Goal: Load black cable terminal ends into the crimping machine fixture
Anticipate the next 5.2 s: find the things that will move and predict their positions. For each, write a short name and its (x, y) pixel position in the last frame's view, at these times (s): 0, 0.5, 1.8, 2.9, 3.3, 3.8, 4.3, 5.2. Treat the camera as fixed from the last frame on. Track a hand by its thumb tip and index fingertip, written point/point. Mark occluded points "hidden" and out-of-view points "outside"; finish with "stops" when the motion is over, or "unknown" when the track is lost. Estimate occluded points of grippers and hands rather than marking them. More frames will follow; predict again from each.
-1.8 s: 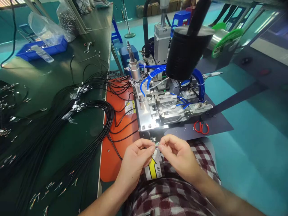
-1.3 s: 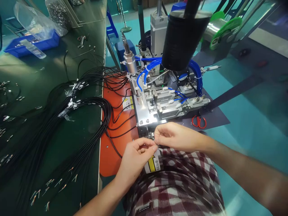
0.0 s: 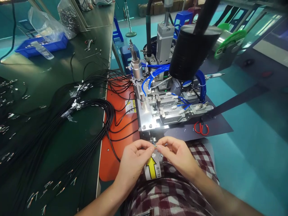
black cable with stripped wire ends: (114, 151) (114, 150) (118, 148) (120, 142) stops
left hand: (156, 145)/(154, 151) (155, 145)/(152, 150) (159, 153)/(157, 153) (148, 144)/(154, 141) stops
right hand: (156, 147)/(157, 149) (154, 145)/(156, 150) (156, 148)/(160, 154) (157, 137)/(160, 141) (157, 137)/(159, 141) (158, 137)/(159, 141) (157, 137)/(159, 142) (156, 138)/(159, 143)

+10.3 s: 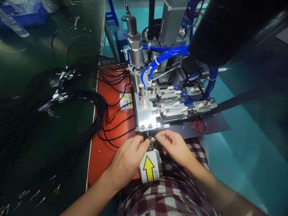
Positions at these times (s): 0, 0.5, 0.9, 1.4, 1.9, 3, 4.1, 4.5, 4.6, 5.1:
right hand: (156, 136)/(156, 141) (156, 136)/(156, 141) (155, 136)/(156, 141) (156, 136)/(157, 141) (157, 136)/(157, 141) (155, 139)/(157, 147) (154, 135)/(156, 141) (154, 135)/(156, 142) (153, 134)/(157, 141) (156, 138)/(157, 145)

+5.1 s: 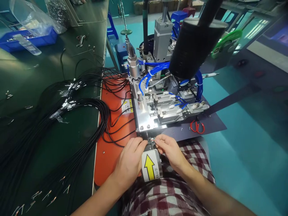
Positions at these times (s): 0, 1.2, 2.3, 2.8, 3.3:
left hand: (141, 149)/(148, 143) (145, 149)/(153, 142) (124, 164)/(131, 149) (126, 146)/(130, 133) (88, 153)/(93, 152)
right hand: (155, 138)/(157, 145) (153, 137)/(156, 143) (154, 137)/(157, 145) (178, 148)/(175, 150) unknown

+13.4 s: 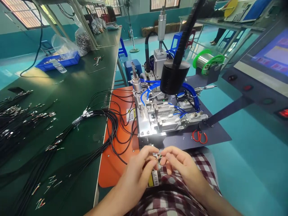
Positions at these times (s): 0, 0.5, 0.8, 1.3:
left hand: (156, 159)/(162, 156) (155, 158)/(157, 153) (157, 163)/(155, 165) (159, 166)/(155, 167)
right hand: (164, 153)/(161, 157) (156, 151)/(157, 157) (154, 155)/(156, 162) (156, 154)/(155, 161)

